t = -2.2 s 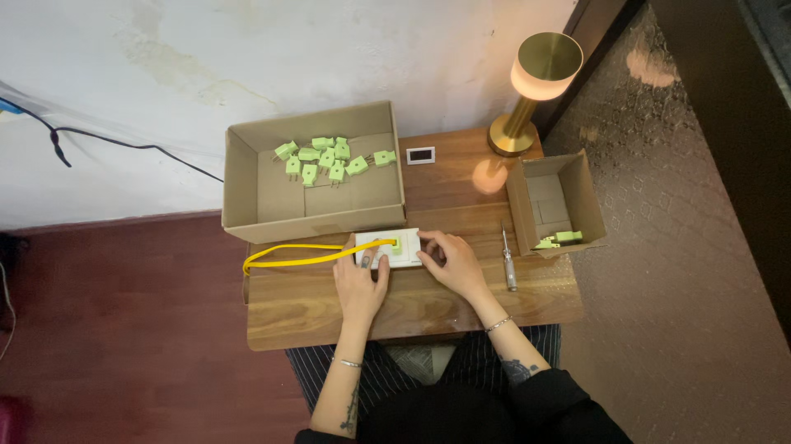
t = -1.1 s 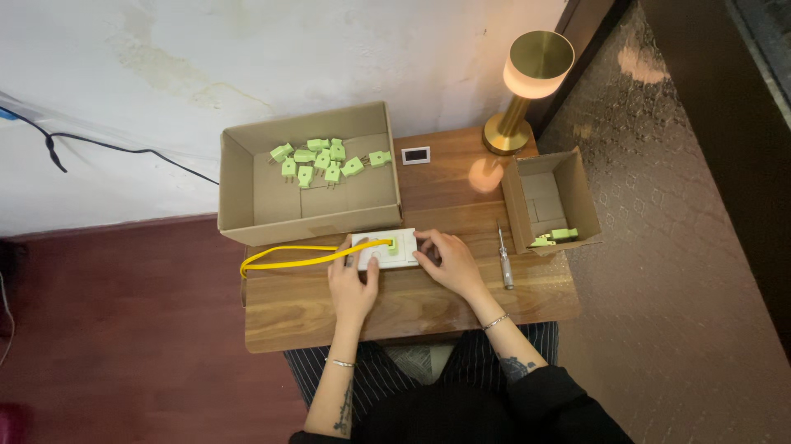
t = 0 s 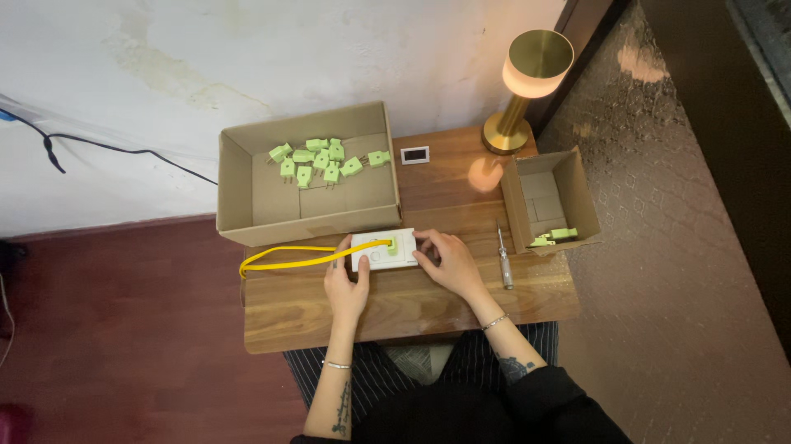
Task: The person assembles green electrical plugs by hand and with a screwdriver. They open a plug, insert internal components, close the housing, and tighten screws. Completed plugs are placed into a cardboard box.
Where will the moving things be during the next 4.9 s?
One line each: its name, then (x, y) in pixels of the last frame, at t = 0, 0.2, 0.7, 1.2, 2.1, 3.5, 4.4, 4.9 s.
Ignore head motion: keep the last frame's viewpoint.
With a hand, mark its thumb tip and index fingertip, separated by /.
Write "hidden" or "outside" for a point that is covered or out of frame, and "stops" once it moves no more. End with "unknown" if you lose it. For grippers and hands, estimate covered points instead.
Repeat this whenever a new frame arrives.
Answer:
left hand: (364, 258)/(350, 237) (359, 254)/(348, 236) (375, 250)/(354, 234) (375, 248)/(362, 229) (366, 250)/(360, 232) (395, 262)/(373, 235) (394, 261)/(373, 236) (393, 260)/(373, 242)

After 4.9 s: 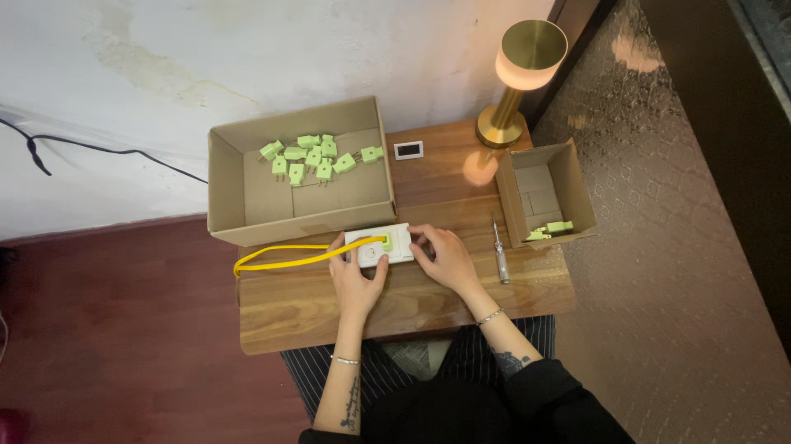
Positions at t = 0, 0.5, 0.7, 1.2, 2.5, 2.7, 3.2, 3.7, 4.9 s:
left hand: (388, 257)/(367, 239) (385, 256)/(370, 241) (385, 255)/(372, 242) (384, 255)/(373, 246) (369, 250)/(348, 228) (368, 250)/(344, 227) (369, 249)/(344, 226) (368, 250)/(344, 227) (377, 251)/(352, 229)

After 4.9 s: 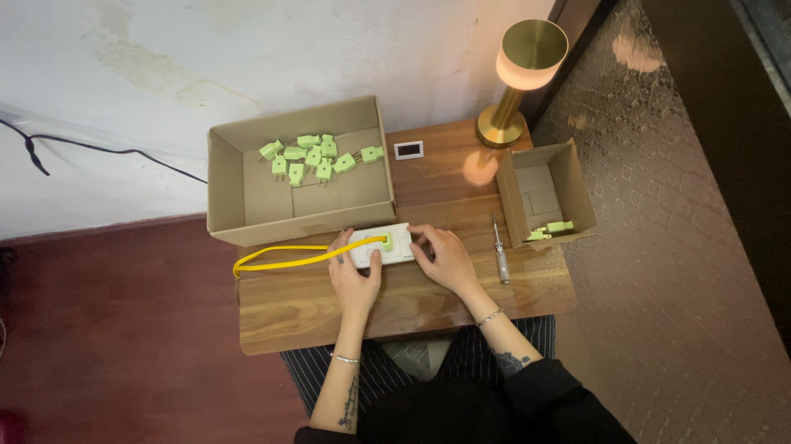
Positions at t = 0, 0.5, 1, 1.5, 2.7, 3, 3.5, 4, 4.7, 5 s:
green plug with yellow cable: (387, 243) (387, 243) (387, 243) (387, 243) (387, 239) (388, 239) (387, 270) (449, 270) stops
left hand: (378, 252)/(352, 229) (401, 264)/(360, 229) (407, 268)/(358, 227) (404, 264)/(355, 228) (394, 264)/(355, 228) (397, 264)/(355, 230) (391, 266)/(356, 229) (395, 288)/(386, 262) (447, 279)/(446, 263) (453, 277)/(444, 265)
right hand: (412, 249)/(409, 232) (413, 248)/(409, 232) (412, 249)/(409, 232) (414, 244)/(411, 228) (378, 246)/(378, 233) (379, 248)/(379, 235) (371, 284)/(369, 263) (436, 280)/(436, 267) (450, 280)/(444, 250) (458, 282)/(442, 250)

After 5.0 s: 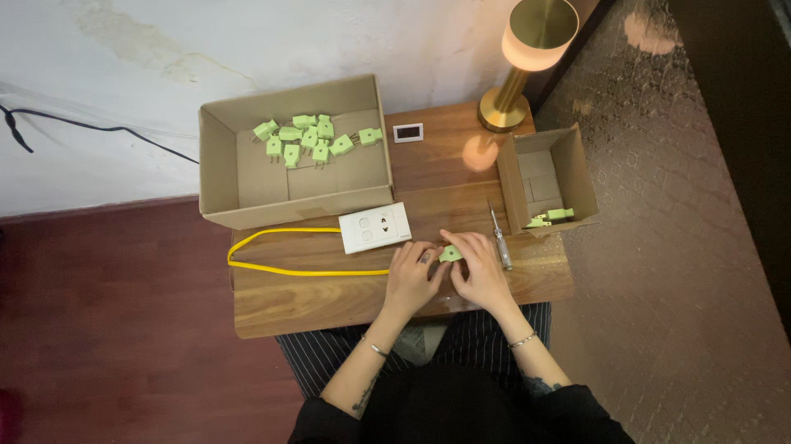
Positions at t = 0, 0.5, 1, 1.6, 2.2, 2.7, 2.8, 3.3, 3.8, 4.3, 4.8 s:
clear-handled screwdriver: (499, 239) (499, 239) (498, 236) (490, 241) (486, 249) (473, 246) (473, 246) (468, 244) (465, 241) (461, 245) (458, 247)
right hand: (456, 268)/(441, 236) (463, 259)/(448, 240) (493, 253)/(494, 255) (495, 256)/(503, 252) (488, 250)/(487, 240) (475, 244)/(472, 234) (475, 244)/(472, 234) (467, 243)/(465, 231) (457, 237)/(457, 227) (452, 244)/(450, 231) (451, 250)/(443, 232)

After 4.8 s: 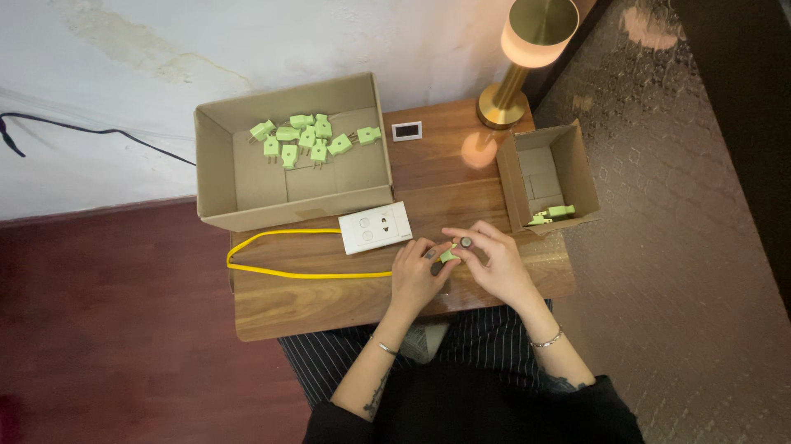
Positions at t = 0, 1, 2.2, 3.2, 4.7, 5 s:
right hand: (453, 250)/(445, 232) (469, 245)/(462, 226) (462, 246)/(455, 232) (484, 238)/(468, 219) (464, 241)/(460, 229) (470, 243)/(464, 221)

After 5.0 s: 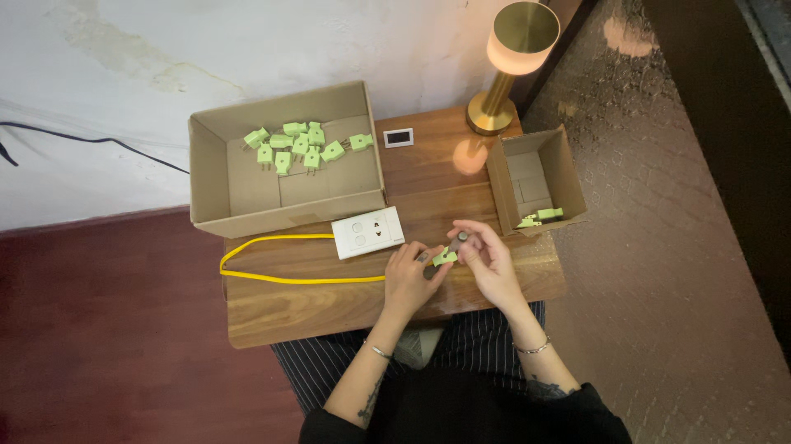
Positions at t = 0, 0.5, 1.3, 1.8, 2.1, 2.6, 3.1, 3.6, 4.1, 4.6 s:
right hand: (461, 244)/(455, 222) (452, 244)/(449, 234) (449, 249)/(452, 239) (465, 246)/(452, 227) (449, 253)/(452, 243) (461, 245)/(444, 236) (453, 253)/(450, 232) (462, 247)/(453, 234) (452, 254)/(458, 243) (451, 257)/(461, 236)

